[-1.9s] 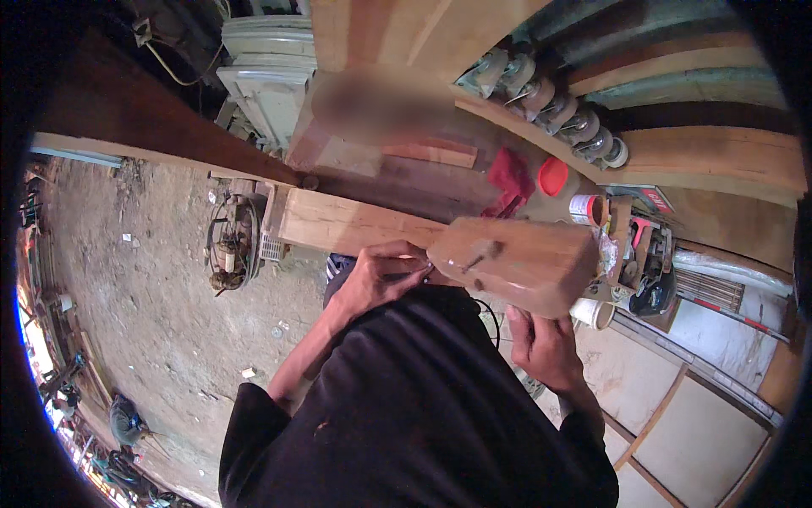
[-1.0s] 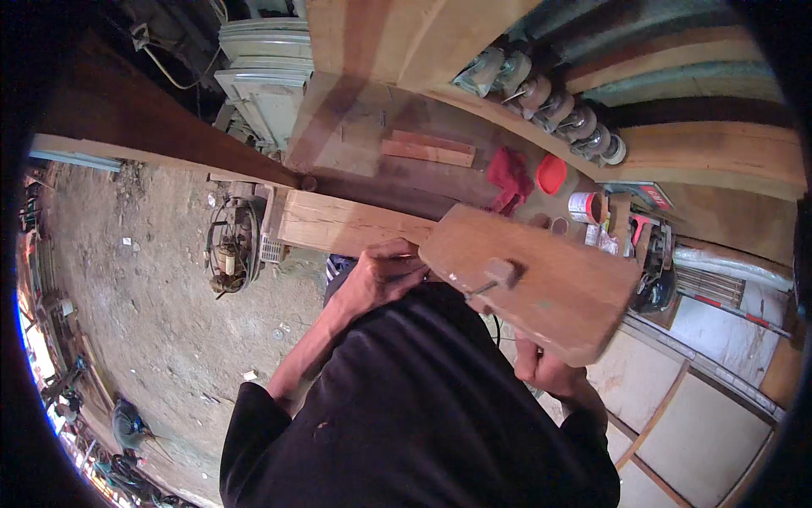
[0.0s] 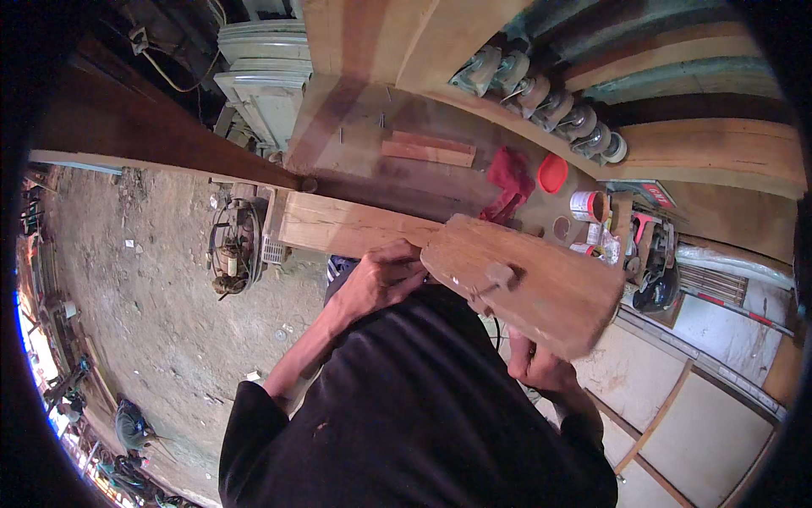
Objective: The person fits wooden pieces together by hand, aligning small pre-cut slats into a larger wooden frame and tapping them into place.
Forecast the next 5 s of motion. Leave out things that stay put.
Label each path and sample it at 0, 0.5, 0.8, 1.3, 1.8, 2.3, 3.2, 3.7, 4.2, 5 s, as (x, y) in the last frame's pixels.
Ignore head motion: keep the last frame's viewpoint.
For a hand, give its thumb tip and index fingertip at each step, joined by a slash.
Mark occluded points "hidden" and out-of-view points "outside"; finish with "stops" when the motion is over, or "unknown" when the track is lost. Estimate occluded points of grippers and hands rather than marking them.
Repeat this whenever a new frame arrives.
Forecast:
wooden mallet: (523, 282) (545, 222) (511, 234) (586, 254) (540, 245) (527, 252) (540, 271) (509, 261) (544, 268) (518, 265)
frame of joined wooden slats: hidden (463, 272) (460, 270) (469, 271) (458, 268) (456, 270) hidden hidden (444, 273) hidden
left hand: (419, 281)/(424, 271) (418, 271)/(428, 260) (423, 266)/(428, 257) (426, 266)/(427, 260) (424, 270)/(428, 258) (426, 270)/(431, 258) (426, 270)/(429, 263) (426, 271)/(430, 263) (426, 273)/(431, 261) (422, 273)/(436, 257)
right hand: (509, 330)/(506, 321) (568, 274)/(538, 264) (549, 260)/(526, 280) (560, 298)/(551, 266) (526, 282)/(530, 269) (505, 286)/(513, 266) (521, 300)/(516, 285) (519, 304)/(519, 290) (522, 299)/(523, 284) (511, 303)/(508, 290)

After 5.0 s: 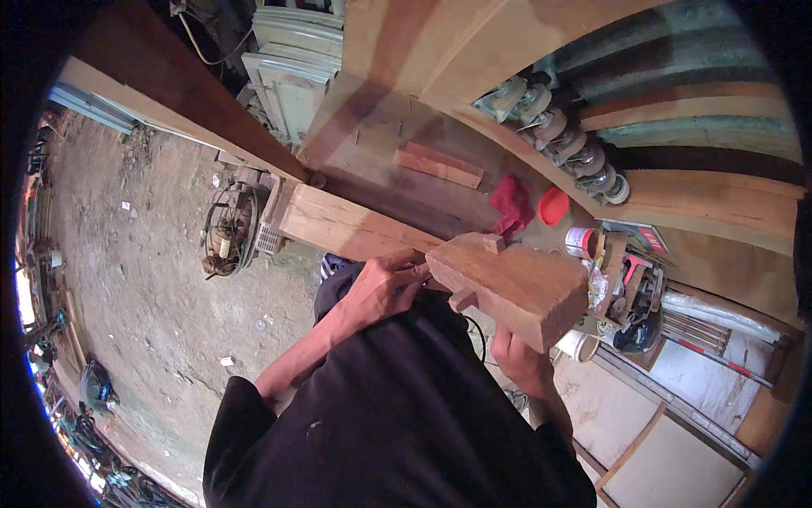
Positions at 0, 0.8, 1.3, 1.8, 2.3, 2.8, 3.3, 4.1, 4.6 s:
wooden mallet: (510, 287) (536, 283) (498, 296) (517, 304) (513, 293) (503, 282) (529, 258) (505, 285) (482, 270)
frame of joined wooden slats: hidden (450, 286) (428, 280) (406, 275) (405, 274) (429, 281) (452, 288) (414, 273) (408, 272)
right hand: (499, 323)/(497, 310) (506, 320)/(512, 307) (489, 334)/(492, 322) (492, 334)/(493, 325) (493, 333)/(494, 322) (493, 320)/(493, 307) (517, 288)/(509, 296) (492, 325)/(493, 305) (485, 331)/(478, 300)

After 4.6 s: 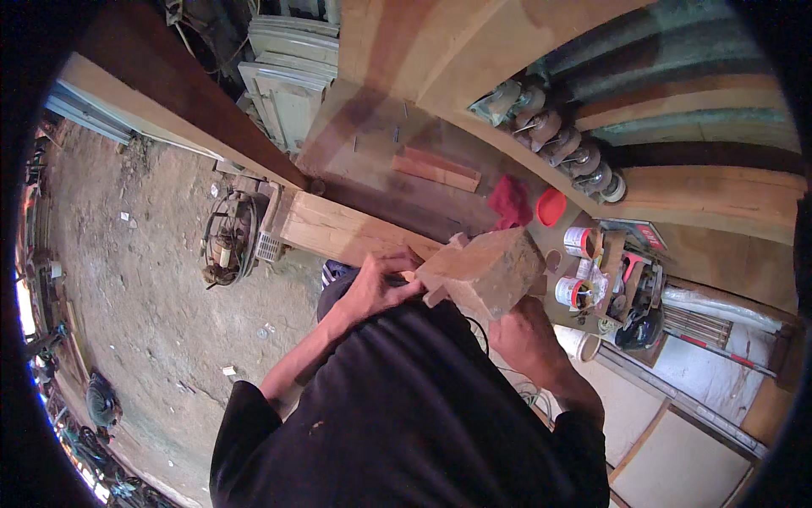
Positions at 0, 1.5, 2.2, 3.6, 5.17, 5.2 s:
wooden mallet: (482, 272) (518, 263) (490, 262) (531, 264) (498, 258) (499, 254)
frame of joined wooden slats: (409, 276) (451, 283) (466, 298) (461, 279) stops
left hand: (420, 283)/(423, 272) (423, 291)/(428, 263) (451, 299)/(445, 259) (433, 282)/(436, 253) stops
right hand: (487, 331)/(479, 301) (496, 289)/(494, 280) (490, 302)/(488, 281) (508, 303)/(508, 288) (502, 296)/(503, 285) (495, 296)/(494, 285)

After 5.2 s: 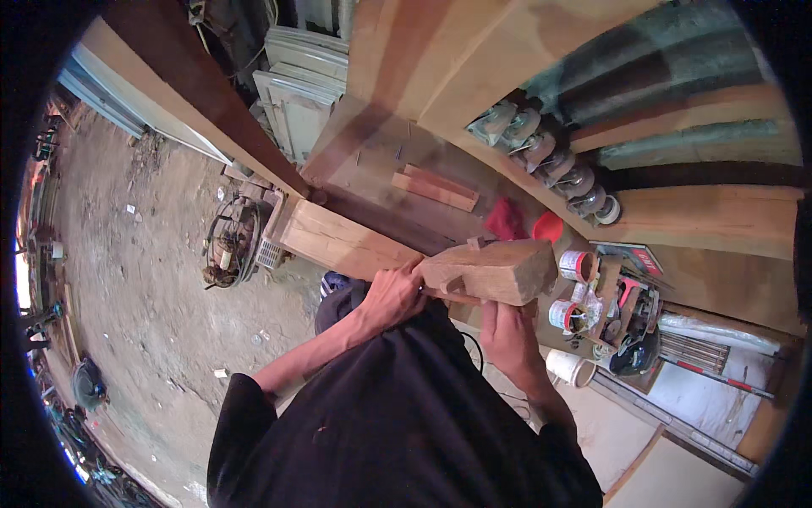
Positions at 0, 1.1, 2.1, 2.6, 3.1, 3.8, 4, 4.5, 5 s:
wooden mallet: (488, 271) (486, 273) (479, 275) (534, 256) (495, 276) (516, 301) (504, 308) (470, 352) (478, 343)
frame of joined wooden slats: (454, 297) (454, 300) (453, 295) (452, 293) (440, 296) (419, 243) (416, 253) (412, 246) (406, 245)
left hand: (423, 292)/(428, 267) (423, 293)/(431, 265) (420, 294)/(430, 270) (432, 306)/(437, 267) (418, 305)/(420, 269) (421, 307)/(423, 265) (415, 333)/(431, 285) (413, 319)/(427, 278) (418, 313)/(422, 270)
right hand: (483, 311)/(483, 301) (483, 316)/(485, 297) (483, 306)/(488, 297) (517, 276)/(508, 280) (481, 301)/(477, 293) (499, 315)/(489, 323) (484, 326)/(479, 320) (451, 366)/(453, 355) (459, 363)/(459, 358)

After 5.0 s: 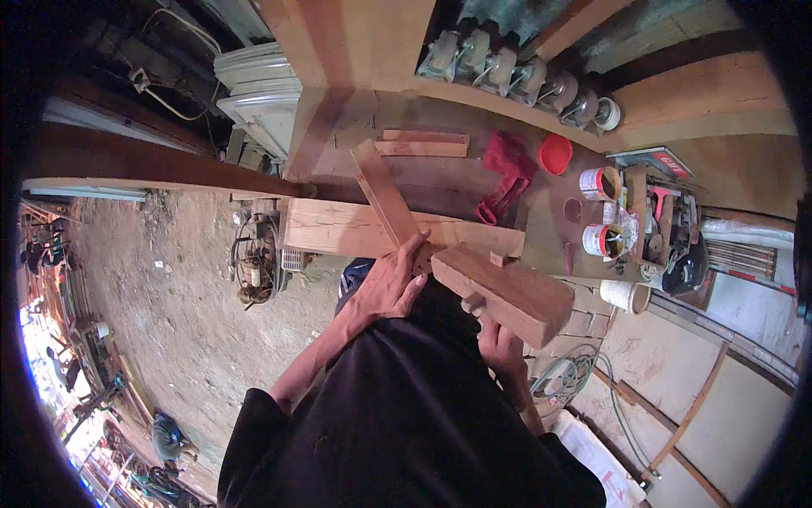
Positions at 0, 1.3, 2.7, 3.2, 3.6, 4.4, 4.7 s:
wooden mallet: (502, 292) (514, 295) (506, 275) (509, 284) (522, 297) (555, 306) (578, 295)
left hand: (423, 276)/(418, 230) (421, 273)/(417, 231) (404, 274)/(405, 224) (370, 216)/(414, 227) stops
right hand: (487, 318)/(485, 313) (492, 314)/(496, 318) (482, 307)/(484, 295) (484, 311)/(486, 304) (497, 317)/(498, 310) (511, 312)/(517, 301) (531, 314)/(525, 318)

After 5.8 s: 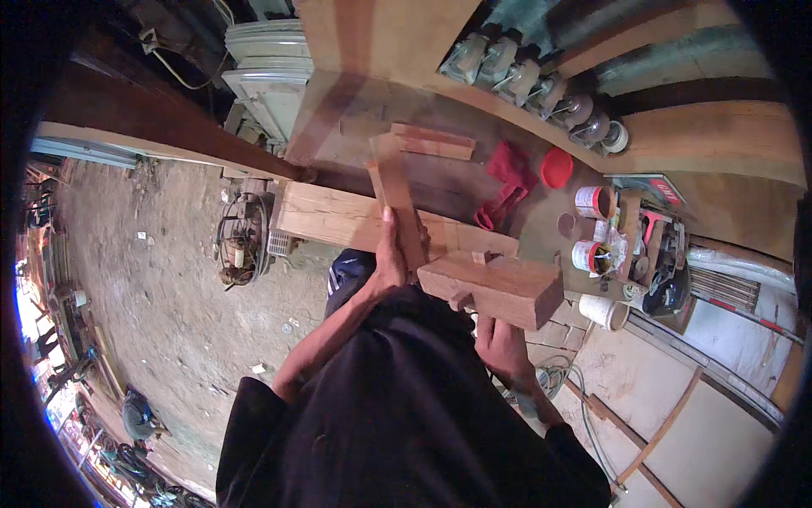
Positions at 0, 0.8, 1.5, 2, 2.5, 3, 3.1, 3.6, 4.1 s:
wooden mallet: (491, 287) (518, 302) (517, 313) (519, 319) (516, 245) (514, 222) (513, 222) (564, 234) (587, 224)
frame of joined wooden slats: (400, 203) (403, 203) (407, 200) (406, 200) (394, 219) (396, 217) (400, 212) (467, 184) (490, 206)
left hand: (378, 206)/(415, 217) (382, 204)/(419, 213) (388, 200)/(422, 212) (385, 201)/(418, 209) (374, 218)/(414, 224) (423, 261)/(426, 230) (426, 253)/(427, 232) (478, 230)/(467, 219) (490, 268)/(488, 242)
right hand: (478, 317)/(478, 304) (506, 322)/(510, 313) (482, 319)/(484, 311) (477, 319)/(481, 316) (504, 266)/(490, 277) (467, 257)/(479, 248) (469, 257)/(481, 250) (516, 251)/(526, 249) (529, 244)/(541, 236)

